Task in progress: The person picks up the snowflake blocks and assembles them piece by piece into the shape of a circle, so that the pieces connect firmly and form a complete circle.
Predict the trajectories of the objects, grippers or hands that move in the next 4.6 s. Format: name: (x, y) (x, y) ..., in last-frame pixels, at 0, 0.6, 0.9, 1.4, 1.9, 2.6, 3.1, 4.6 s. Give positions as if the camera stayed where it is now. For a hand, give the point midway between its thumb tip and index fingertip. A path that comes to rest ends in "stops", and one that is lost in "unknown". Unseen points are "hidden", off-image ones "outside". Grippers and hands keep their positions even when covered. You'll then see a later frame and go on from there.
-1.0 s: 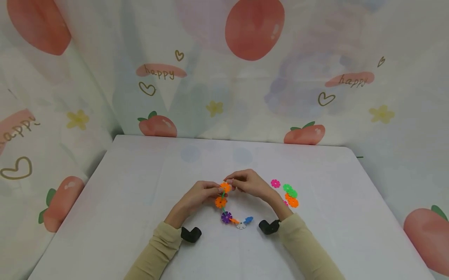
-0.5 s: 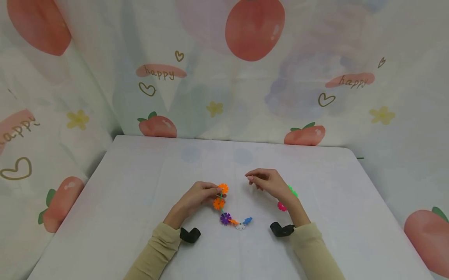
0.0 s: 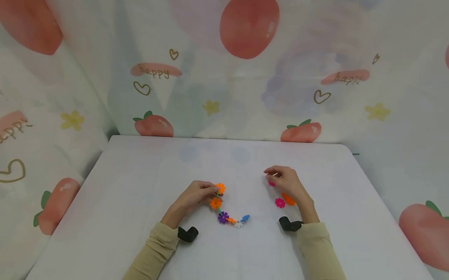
pink snowflake block: (272, 184) (270, 182) (266, 182) (250, 184) (242, 183) (227, 187) (223, 183) (215, 179)
right hand: (273, 175) (277, 181) (273, 179) (260, 180) (251, 180) (236, 184) (231, 181) (283, 190)

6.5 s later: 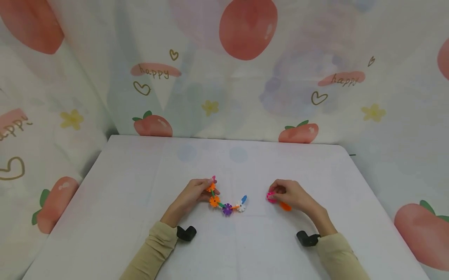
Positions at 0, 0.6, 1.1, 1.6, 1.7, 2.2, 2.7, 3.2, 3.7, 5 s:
curved chain of snowflake blocks: (220, 205) (220, 206) (221, 207) (216, 211) (217, 211) (218, 214) (215, 215) stops
pink snowflake block: (214, 180) (214, 180) (216, 181) (216, 185) (216, 185) (218, 187) (210, 189) (209, 191) stops
pink snowflake block: (271, 197) (244, 180) (226, 177) (221, 180) (221, 180) (220, 180) (214, 183) stops
right hand: (278, 194) (252, 179) (234, 175) (230, 176) (229, 176) (229, 176) (247, 173) (279, 173) (292, 186) (289, 186)

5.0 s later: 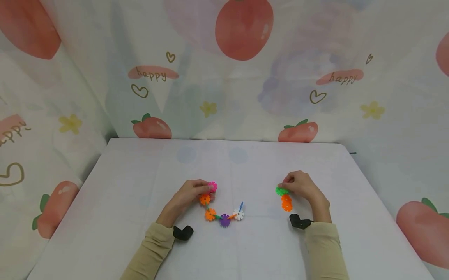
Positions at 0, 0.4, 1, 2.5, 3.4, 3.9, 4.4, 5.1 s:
green snowflake block: (283, 191) (272, 183) (244, 185) (218, 184) (215, 181) stops
right hand: (289, 186) (279, 181) (252, 183) (228, 183) (225, 180) (229, 179) (254, 181) (282, 190)

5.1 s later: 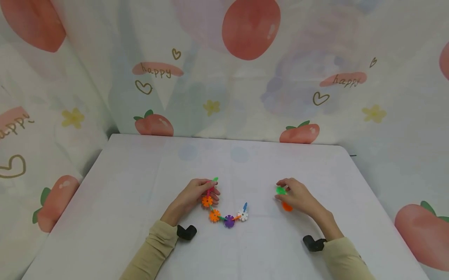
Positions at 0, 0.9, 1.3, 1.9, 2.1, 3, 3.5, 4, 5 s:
curved chain of snowflake blocks: (215, 216) (215, 216) (215, 215) (215, 216) (215, 216) (216, 217) (218, 218) (221, 223) (221, 223)
pink snowflake block: (210, 193) (210, 193) (210, 193) (209, 193) (210, 194) (210, 195) (209, 198) (211, 202) (208, 205)
pink snowflake block: (211, 189) (211, 189) (211, 189) (211, 189) (212, 189) (212, 190) (212, 193) (214, 196) (208, 199)
green snowflake block: (215, 180) (215, 179) (215, 180) (215, 180) (217, 181) (215, 183) (217, 187) (218, 189) (214, 193)
green snowflake block: (281, 191) (276, 195) (264, 188) (242, 182) (234, 180) (221, 180) (222, 183) (223, 184) (220, 187)
right hand: (283, 190) (284, 195) (272, 186) (250, 179) (243, 177) (230, 176) (230, 179) (232, 179) (273, 192)

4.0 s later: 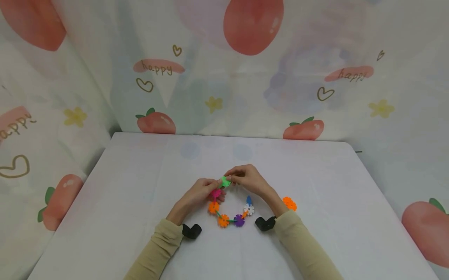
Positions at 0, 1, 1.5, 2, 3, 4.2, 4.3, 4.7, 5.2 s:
orange snowflake block: (288, 201) (288, 201) (288, 201) (287, 199) (257, 188) (230, 184) stops
right hand: (235, 177) (276, 190) (294, 199) (293, 198) (265, 183) (239, 184) (239, 184) stops

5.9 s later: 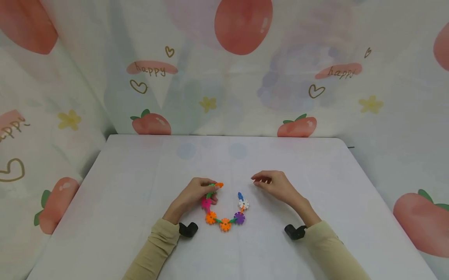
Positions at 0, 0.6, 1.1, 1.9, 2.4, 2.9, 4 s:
orange snowflake block: (282, 196) (282, 195) (275, 191) (237, 184) (227, 184) stops
right hand: (261, 181) (290, 192) (283, 190) (245, 182) (235, 181) (234, 180) (246, 188)

